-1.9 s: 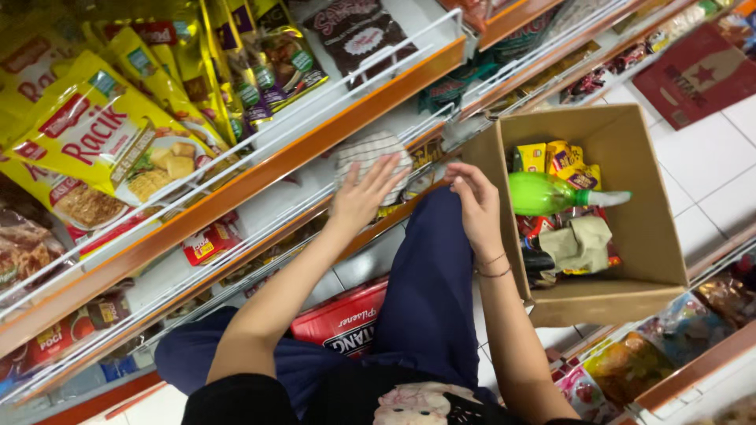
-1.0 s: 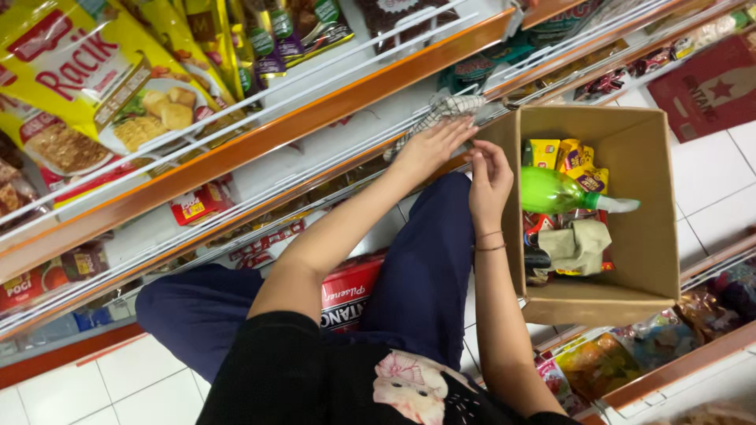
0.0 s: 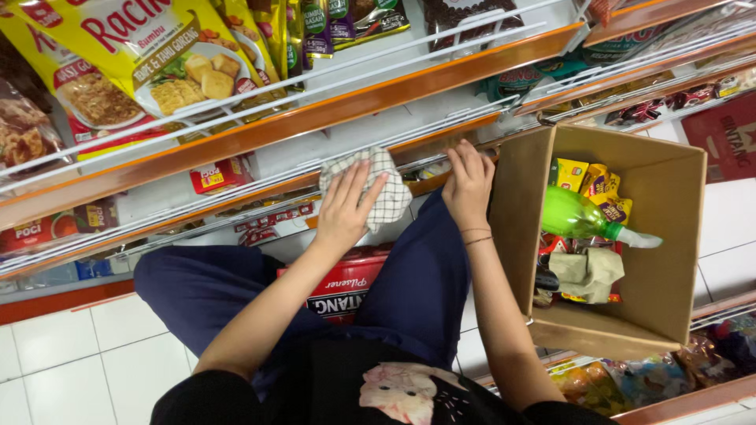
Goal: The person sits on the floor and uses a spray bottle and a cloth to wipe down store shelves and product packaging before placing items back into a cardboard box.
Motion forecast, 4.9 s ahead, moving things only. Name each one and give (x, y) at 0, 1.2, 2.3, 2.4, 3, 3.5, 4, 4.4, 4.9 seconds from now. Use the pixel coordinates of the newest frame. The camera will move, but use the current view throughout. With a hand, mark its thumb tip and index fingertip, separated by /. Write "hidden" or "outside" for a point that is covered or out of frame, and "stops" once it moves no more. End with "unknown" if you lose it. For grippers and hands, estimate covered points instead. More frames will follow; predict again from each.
white checkered cloth: (366, 187) (345, 186) (281, 188) (286, 188) (138, 240) (92, 255) (163, 246) (138, 257) (20, 302)
left hand: (361, 203)/(384, 172) (360, 201)/(363, 186) (290, 199)/(312, 184) (296, 198)/(311, 182) (186, 238)/(137, 234) (98, 236)/(49, 254) (175, 253)/(162, 234) (161, 268)/(135, 250) (31, 300)/(20, 291)
right hand: (457, 171)/(448, 150) (403, 186)/(395, 173) (297, 208)/(286, 198) (286, 209)/(276, 200) (210, 242)/(183, 225) (197, 250)/(170, 230) (201, 252)/(180, 240) (176, 250)/(150, 240) (81, 297)/(50, 298)

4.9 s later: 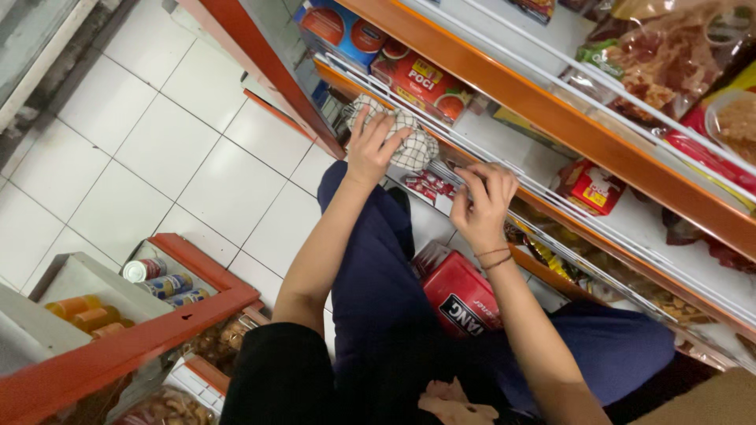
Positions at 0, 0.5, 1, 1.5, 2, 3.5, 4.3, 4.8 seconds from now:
white checkered cloth: (393, 132) (306, 96) (401, 119) (351, 85) (291, 79) (384, 20) (360, 17) outside
left hand: (398, 137)/(406, 127) (310, 114)/(293, 87) (392, 106)/(356, 91) (369, 89)/(313, 64) (291, 77)/(267, 62) (410, 79)/(400, 16) (365, 23)/(378, 9) outside
right hand: (463, 189)/(459, 173) (419, 165)/(411, 150) (403, 153)/(396, 137) (385, 139)/(375, 122) (367, 129)/(355, 117) (403, 106)/(431, 52) (412, 81)/(412, 36) (428, 66)/(422, 7)

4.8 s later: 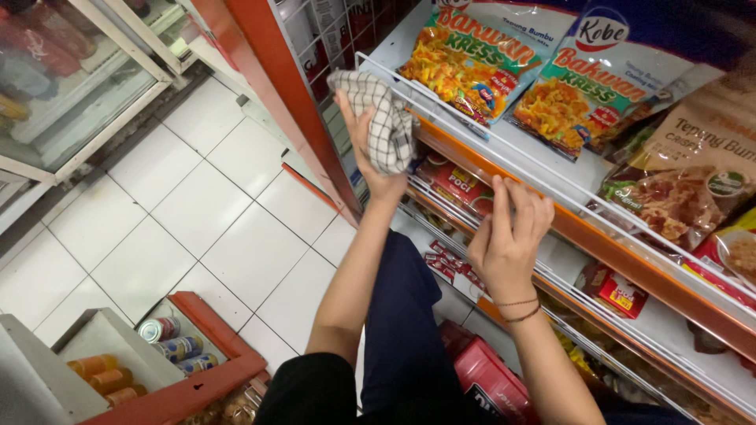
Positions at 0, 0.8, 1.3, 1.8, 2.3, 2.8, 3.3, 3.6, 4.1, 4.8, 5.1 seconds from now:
white checkered cloth: (380, 118) (517, 188) (527, 185) (631, 259) (605, 275) (655, 307) (631, 264) (721, 355) (704, 355) outside outside
left hand: (397, 130)/(378, 109) (547, 229)/(545, 193) (560, 227)/(554, 182) (657, 302)/(685, 294) (618, 305)/(662, 311) (668, 336)/(710, 335) (656, 315)/(688, 283) (711, 353)/outside (713, 378)/outside outside outside
right hand: (493, 217)/(498, 179) (555, 261)/(567, 248) (661, 299)/(680, 283) (706, 328)/(736, 312) (673, 337)/(683, 323) (666, 342)/(701, 337) (733, 383)/(748, 369) outside outside outside outside

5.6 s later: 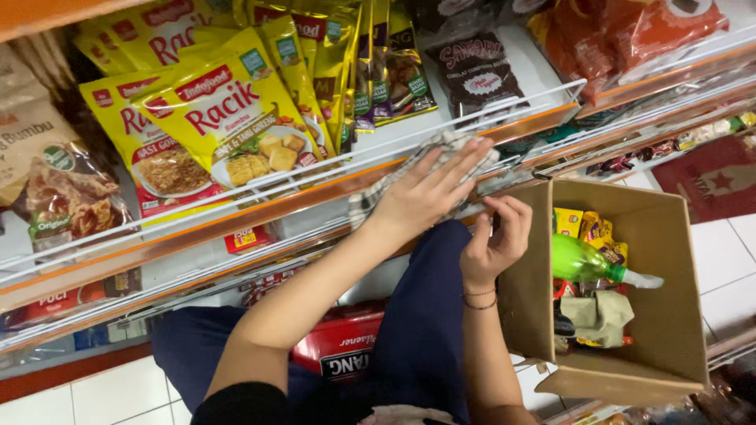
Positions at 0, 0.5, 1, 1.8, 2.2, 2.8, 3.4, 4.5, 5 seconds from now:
white checkered cloth: (425, 177) (552, 142) (431, 191) (481, 176) (576, 146) (479, 156) (492, 149) (388, 174) (408, 170)
left hand: (466, 180)/(475, 149) (572, 169)/(591, 159) (425, 218)/(446, 208) (506, 172)/(525, 142) (607, 160)/(640, 131) (473, 159)/(511, 123) (519, 156)/(551, 117) (423, 185)/(442, 164) (428, 175)/(458, 146)
right hand: (484, 212)/(488, 198) (551, 209)/(560, 196) (474, 178)/(482, 144) (562, 198)/(575, 176) (587, 202)/(608, 186) (576, 201)/(604, 179) (566, 197)/(592, 177) (564, 203)/(586, 188) (491, 209)/(507, 194)

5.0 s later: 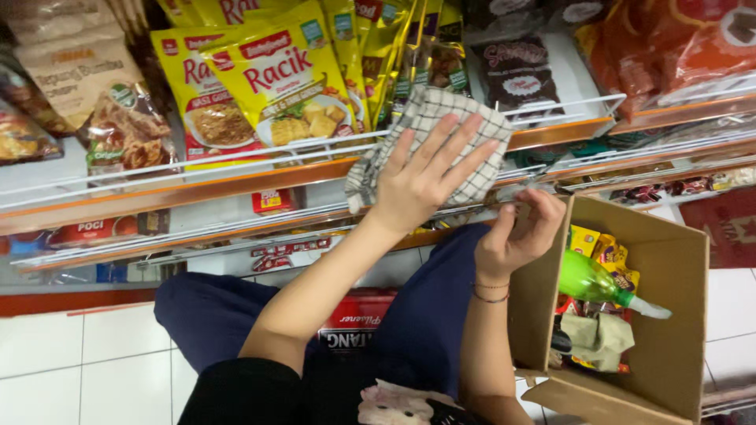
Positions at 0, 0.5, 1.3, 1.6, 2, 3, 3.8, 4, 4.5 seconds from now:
white checkered cloth: (435, 151) (218, 187) (227, 200) (142, 205) (293, 229) (644, 359) (543, 323) (527, 301) (545, 273)
green spray bottle: (595, 283) (595, 283) (595, 283) (595, 283) (595, 283) (531, 270) (537, 258) (539, 253) (575, 247)
left hand: (453, 160)/(488, 135) (251, 193)/(219, 160) (234, 204)/(249, 182) (154, 205)/(135, 193) (313, 235)/(282, 203) (594, 332)/(621, 312) (574, 258)/(563, 247) (573, 248)/(562, 239) (599, 251)/(613, 226)
right hand: (510, 203)/(529, 190) (358, 187)/(354, 146) (250, 203)/(252, 151) (253, 198)/(259, 150) (313, 261)/(343, 186) (647, 387)/(654, 372) (550, 316)/(560, 290) (532, 300)/(561, 284) (544, 272)/(567, 261)

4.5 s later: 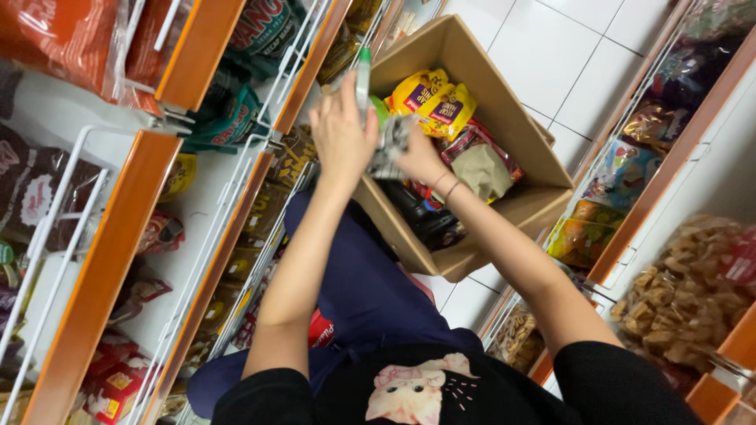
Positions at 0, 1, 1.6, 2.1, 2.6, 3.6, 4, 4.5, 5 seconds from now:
white checkered cloth: (391, 148) (370, 133) stops
green spray bottle: (372, 112) (351, 91) stops
yellow Indofood kecap manis pouch: (449, 112) (436, 125) (378, 198) (269, 219) (194, 212) (168, 161) (166, 158) (174, 168) (174, 168)
left hand: (371, 109)/(353, 78) (438, 182)/(421, 137) (348, 170)/(366, 179) (213, 216)/(242, 205) (180, 241)/(159, 228) (168, 195)/(161, 196) (204, 194)/(166, 180) (224, 203)/(193, 189) (404, 165)/(408, 150)
right hand: (388, 149)/(397, 118) (432, 139)/(431, 140) (392, 165)/(383, 166) (299, 233)/(289, 206) (233, 175)/(217, 173) (190, 136)/(198, 131) (190, 140)/(184, 138) (209, 152)/(204, 143) (432, 118)/(432, 109)

